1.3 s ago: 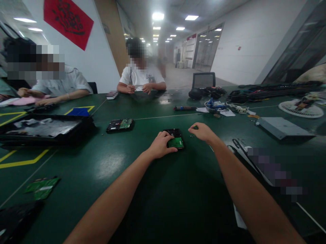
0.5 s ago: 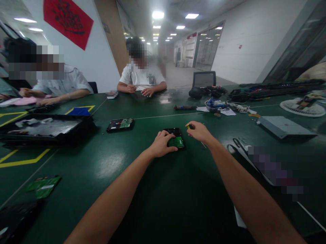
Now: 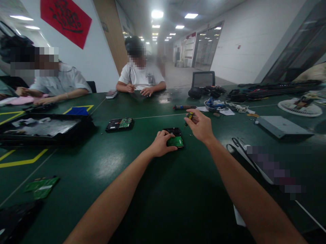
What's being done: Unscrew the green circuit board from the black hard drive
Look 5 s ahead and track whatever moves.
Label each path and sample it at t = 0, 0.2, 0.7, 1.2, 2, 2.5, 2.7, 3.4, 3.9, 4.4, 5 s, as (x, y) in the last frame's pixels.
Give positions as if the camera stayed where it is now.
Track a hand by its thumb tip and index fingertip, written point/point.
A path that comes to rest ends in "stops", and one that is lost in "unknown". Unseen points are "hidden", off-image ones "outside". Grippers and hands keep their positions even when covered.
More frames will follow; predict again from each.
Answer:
yellow and black screwdriver: (190, 118) (190, 118) (188, 119) (188, 119) (186, 120) (186, 120) (186, 121) (187, 124) (187, 127) (187, 127) (189, 124)
right hand: (186, 118)/(187, 110) (186, 119)/(187, 111) (185, 120)/(185, 112) (184, 121)/(185, 112) (183, 121)/(183, 112) (183, 122)/(182, 114) (184, 123)/(181, 115) (189, 127)/(181, 124) (188, 132)/(182, 130) (187, 132)/(182, 130) (181, 122)/(183, 122)

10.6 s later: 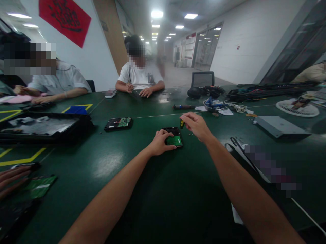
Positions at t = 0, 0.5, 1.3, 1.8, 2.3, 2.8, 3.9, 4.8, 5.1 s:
yellow and black screwdriver: (182, 123) (183, 123) (186, 120) (184, 119) (184, 118) (184, 118) (183, 115) stops
right hand: (182, 116)/(181, 118) (184, 115)/(180, 118) (181, 117)/(183, 117) (181, 121)/(183, 113) stops

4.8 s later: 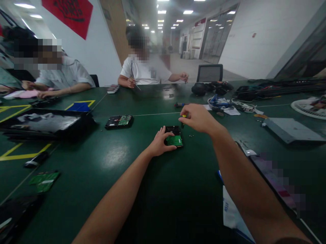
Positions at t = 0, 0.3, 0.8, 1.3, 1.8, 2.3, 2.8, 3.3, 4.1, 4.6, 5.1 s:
yellow and black screwdriver: (184, 119) (184, 118) (188, 119) (186, 116) (183, 119) (184, 121) (192, 108) (180, 132) (175, 135) stops
right hand: (181, 119)/(182, 117) (181, 118)/(183, 116) (184, 118)/(183, 117) (184, 116)/(183, 118) (182, 120)/(180, 117) (184, 124)/(181, 120) (190, 114)/(190, 107) (181, 141)/(177, 133) (178, 148)/(174, 137) stops

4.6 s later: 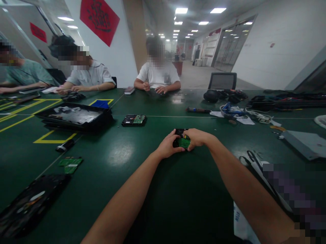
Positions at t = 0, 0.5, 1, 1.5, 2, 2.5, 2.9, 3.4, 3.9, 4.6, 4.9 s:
yellow and black screwdriver: (185, 136) (185, 137) (184, 141) (185, 141) (185, 141) (185, 142) (185, 142) (185, 141) (186, 141) (207, 124) (212, 127)
left hand: (184, 151)/(181, 137) (184, 152)/(182, 138) (179, 154)/(182, 140) (182, 155)/(183, 140) (183, 154)/(185, 139) (184, 156)/(185, 142) (184, 156)/(185, 141) (184, 155)/(184, 142) (184, 155)/(185, 141) stops
right hand: (188, 150)/(184, 138) (189, 152)/(184, 138) (185, 156)/(183, 142) (186, 156)/(184, 142) (186, 155)/(185, 142) (185, 156)/(185, 142) (187, 156)/(184, 141) (187, 155)/(184, 142) (187, 155)/(184, 140) (205, 126)/(203, 116) (208, 129)/(213, 116)

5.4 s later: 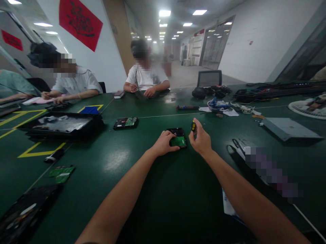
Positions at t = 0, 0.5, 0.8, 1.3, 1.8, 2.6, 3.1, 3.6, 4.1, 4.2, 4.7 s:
right hand: (192, 132)/(195, 119) (194, 132)/(197, 119) (193, 132)/(197, 118) (193, 132)/(199, 119) (194, 131)/(203, 119) (191, 131)/(201, 119) stops

